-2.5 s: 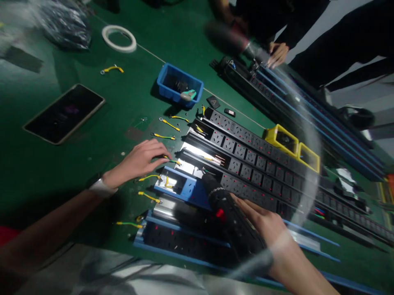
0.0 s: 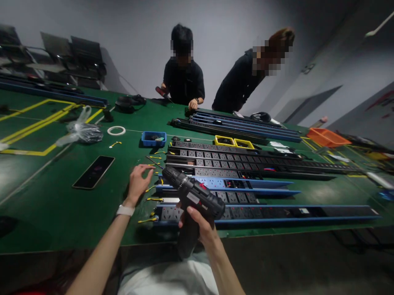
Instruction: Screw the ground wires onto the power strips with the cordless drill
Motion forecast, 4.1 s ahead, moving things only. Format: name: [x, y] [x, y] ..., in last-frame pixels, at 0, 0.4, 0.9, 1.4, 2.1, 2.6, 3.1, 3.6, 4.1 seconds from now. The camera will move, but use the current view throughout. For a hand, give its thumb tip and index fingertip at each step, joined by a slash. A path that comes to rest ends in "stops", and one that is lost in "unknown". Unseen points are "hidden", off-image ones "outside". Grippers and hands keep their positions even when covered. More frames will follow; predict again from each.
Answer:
black cordless drill: [196, 198] [184, 219] [183, 215] [187, 202] [193, 202] [190, 205] [189, 207] [195, 207] [197, 201]
left hand: [154, 170]/[155, 169] [154, 192]/[177, 184] [171, 187]/[176, 186] [172, 180]/[180, 177] [179, 187]/[182, 166] [168, 181]/[170, 170] [167, 180]/[175, 162] [156, 183]/[173, 163] [166, 182]/[174, 170]
right hand: [188, 206]/[181, 204] [193, 218]/[189, 216] [186, 209]/[182, 199] [192, 202]/[187, 191] [200, 198]/[195, 200] [195, 203]/[189, 200] [193, 203]/[187, 201] [189, 202]/[189, 211] [185, 204]/[190, 189]

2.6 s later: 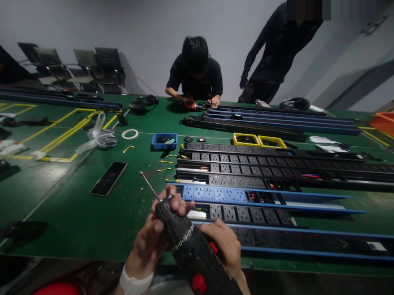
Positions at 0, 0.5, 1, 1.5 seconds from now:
black cordless drill: [194, 252] [192, 256] [202, 250] [205, 245]
left hand: [160, 221]/[170, 194] [157, 221]/[176, 182] [144, 223]/[176, 182] [160, 218]/[176, 193]
right hand: [203, 242]/[195, 235] [200, 243]/[192, 236] [196, 237]/[196, 245] [190, 242]/[196, 221]

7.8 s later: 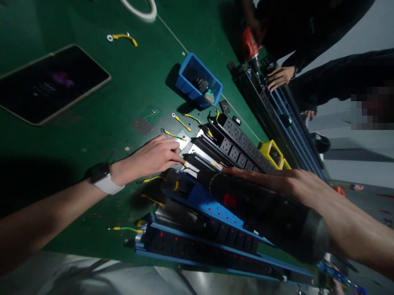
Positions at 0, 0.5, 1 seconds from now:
black cordless drill: hidden [349, 251] outside

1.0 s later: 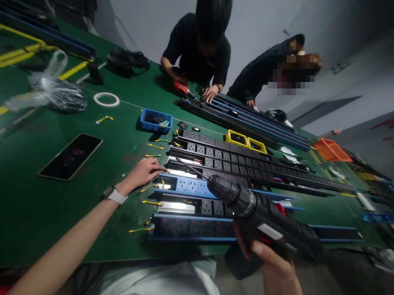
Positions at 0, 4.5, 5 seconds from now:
black cordless drill: [265, 223] hidden [237, 198]

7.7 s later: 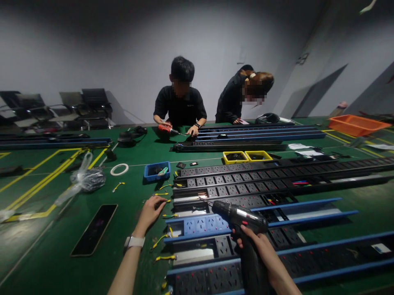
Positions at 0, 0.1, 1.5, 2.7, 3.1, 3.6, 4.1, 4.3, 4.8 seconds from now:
right hand: [239, 224]/[234, 231] [239, 224]/[234, 232] [235, 225]/[233, 234] [237, 224]/[234, 236] [236, 224]/[233, 236] [237, 225]/[234, 237] [237, 225]/[234, 237] [237, 224]/[234, 237] [232, 235]/[242, 242]

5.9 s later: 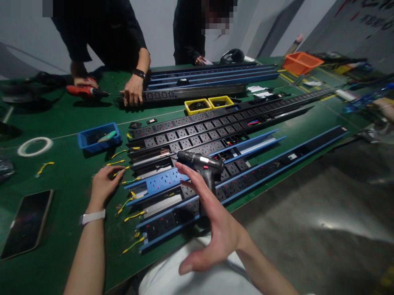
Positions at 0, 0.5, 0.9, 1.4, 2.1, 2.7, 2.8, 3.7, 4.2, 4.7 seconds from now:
right hand: [182, 285]/[184, 167] outside/[163, 181] [232, 218]/[134, 200] [211, 197]/[141, 187] [176, 220]/[151, 181] outside/[155, 188] outside/[155, 190] [224, 175]/[232, 155] [228, 178]/[234, 157] [232, 168]/[233, 162]

